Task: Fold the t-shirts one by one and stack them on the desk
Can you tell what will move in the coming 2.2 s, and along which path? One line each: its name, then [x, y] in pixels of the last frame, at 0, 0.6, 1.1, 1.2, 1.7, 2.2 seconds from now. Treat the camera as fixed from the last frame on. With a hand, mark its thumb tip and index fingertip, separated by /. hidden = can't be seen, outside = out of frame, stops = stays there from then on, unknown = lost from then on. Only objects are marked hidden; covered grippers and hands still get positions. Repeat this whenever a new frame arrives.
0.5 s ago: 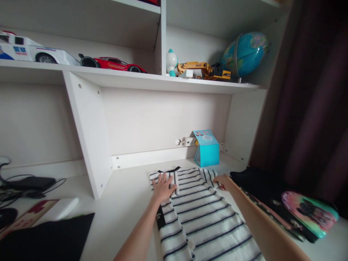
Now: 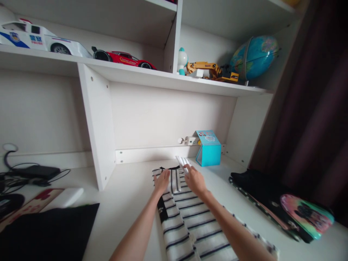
white t-shirt with black stripes: [190, 214] [188, 215] [182, 207] [184, 206] [181, 199] [180, 199]
left hand: [169, 172]/[168, 169] [169, 176]/[170, 173] [165, 172]/[167, 172] [169, 172]/[169, 170] [180, 180]/[176, 173] [181, 180]/[177, 171]

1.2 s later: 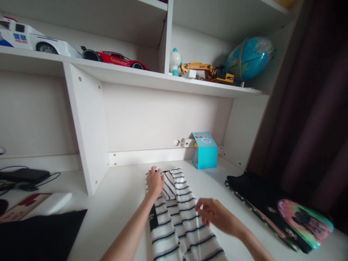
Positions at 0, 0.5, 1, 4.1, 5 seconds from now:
white t-shirt with black stripes: [177, 212] [176, 204] [174, 204] [192, 256] [179, 218]
left hand: [162, 176]/[163, 174] [174, 184]/[170, 177] [175, 185]/[172, 175] outside [157, 197]/[158, 192]
right hand: [200, 212]/[196, 214] [180, 170]/[180, 170] [180, 168]/[180, 168] [238, 247]/[222, 235] [193, 191]/[194, 189]

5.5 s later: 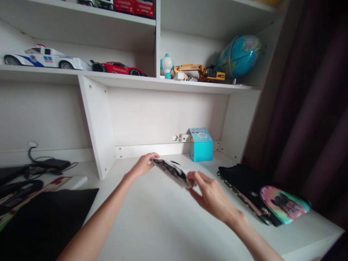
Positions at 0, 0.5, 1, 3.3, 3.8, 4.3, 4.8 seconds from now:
white t-shirt with black stripes: [173, 173] [177, 193] [176, 204] hidden [247, 182] stops
black t-shirt: [49, 223] [49, 223] [49, 223] [49, 223] [24, 239] [43, 225] [176, 188]
left hand: [152, 165]/[159, 159] [177, 220]/[186, 216] [156, 193]/[157, 187] [184, 211]/[188, 212] [90, 194]/[91, 194] [91, 193]/[88, 197] [209, 229]/[213, 235]
right hand: [193, 189]/[188, 183] [195, 195]/[190, 192] [197, 201]/[194, 190] unknown

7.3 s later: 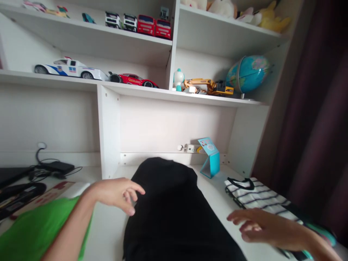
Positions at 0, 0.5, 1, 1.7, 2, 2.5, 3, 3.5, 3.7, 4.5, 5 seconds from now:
black t-shirt: [171, 214] [171, 214] [171, 214] [171, 214] [171, 214] [166, 206] [165, 204] [168, 201] [168, 201] [168, 201] [175, 217]
left hand: [135, 211]/[146, 194] [175, 200]/[173, 188] unknown
right hand: [240, 223]/[228, 213] [207, 180]/[209, 177] [201, 176]/[200, 175] [182, 201]/[181, 190] [195, 201]/[191, 195] [185, 189]/[184, 181] [202, 176]/[200, 175] [179, 194]/[182, 184] [183, 192]/[185, 182] unknown

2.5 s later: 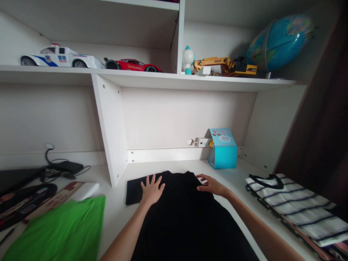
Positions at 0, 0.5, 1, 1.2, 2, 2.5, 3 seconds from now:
black t-shirt: [185, 217] [186, 219] [190, 219] [190, 219] [190, 219] [198, 233] [204, 243]
left hand: [165, 183]/[161, 177] [164, 183]/[161, 176] [163, 185]/[160, 177] [159, 183]/[157, 176] [171, 187]/[169, 179] stops
right hand: [200, 188]/[197, 179] [219, 173]/[216, 172] [193, 193]/[195, 182] [198, 191]/[199, 180] unknown

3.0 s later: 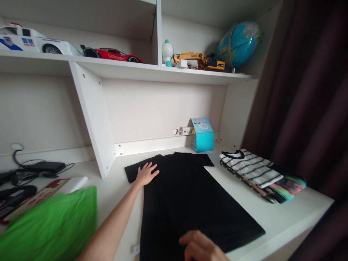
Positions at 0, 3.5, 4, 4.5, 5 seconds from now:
black t-shirt: [186, 200] [187, 192] [187, 194] [179, 191] [174, 188]
left hand: [159, 171]/[157, 165] [159, 147]/[158, 148] [166, 163]/[164, 160] [161, 167]/[159, 162] [156, 168]/[155, 162]
right hand: [194, 243]/[190, 240] [204, 212]/[200, 216] unknown

